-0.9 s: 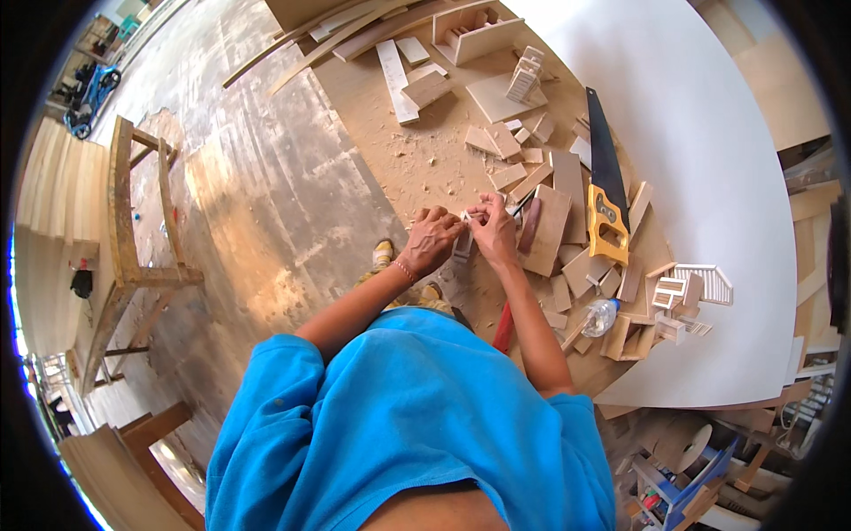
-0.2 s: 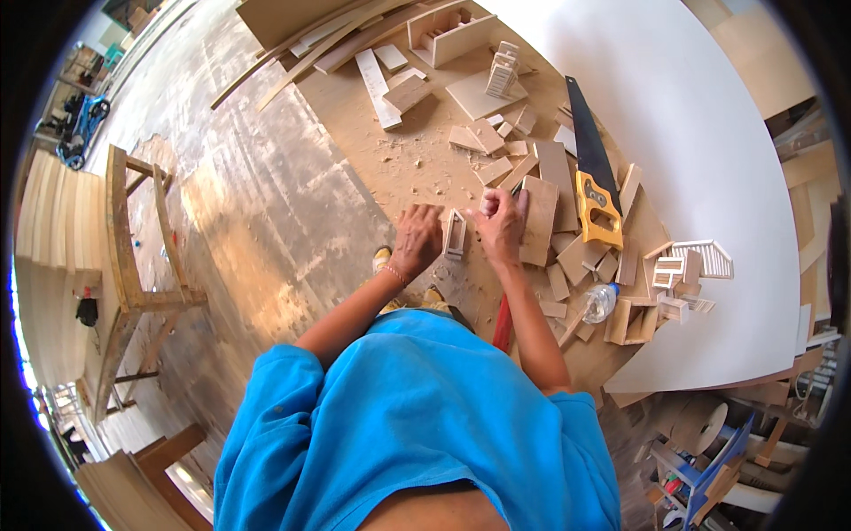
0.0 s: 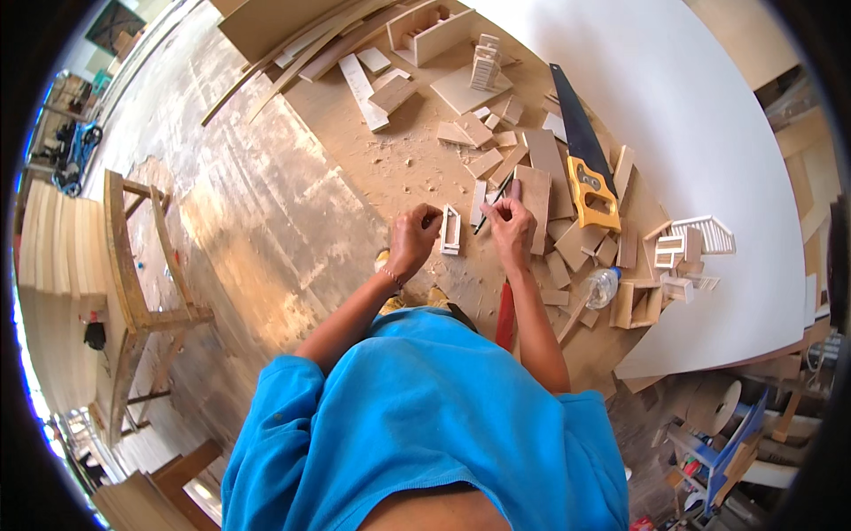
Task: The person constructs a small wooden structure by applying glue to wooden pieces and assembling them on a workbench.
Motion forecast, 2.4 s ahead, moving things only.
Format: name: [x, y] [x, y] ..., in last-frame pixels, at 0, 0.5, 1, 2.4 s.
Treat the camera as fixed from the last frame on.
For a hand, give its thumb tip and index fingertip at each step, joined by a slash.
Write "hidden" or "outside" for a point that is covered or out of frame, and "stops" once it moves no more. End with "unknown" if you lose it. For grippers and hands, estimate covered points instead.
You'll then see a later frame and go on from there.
left hand: [440, 217]/[438, 219] [479, 246]/[478, 261] [489, 308]/[484, 325] [572, 245]/[571, 241]
right hand: [484, 205]/[495, 211] [483, 248]/[469, 242] [505, 305]/[491, 305] [496, 311]/[509, 299]

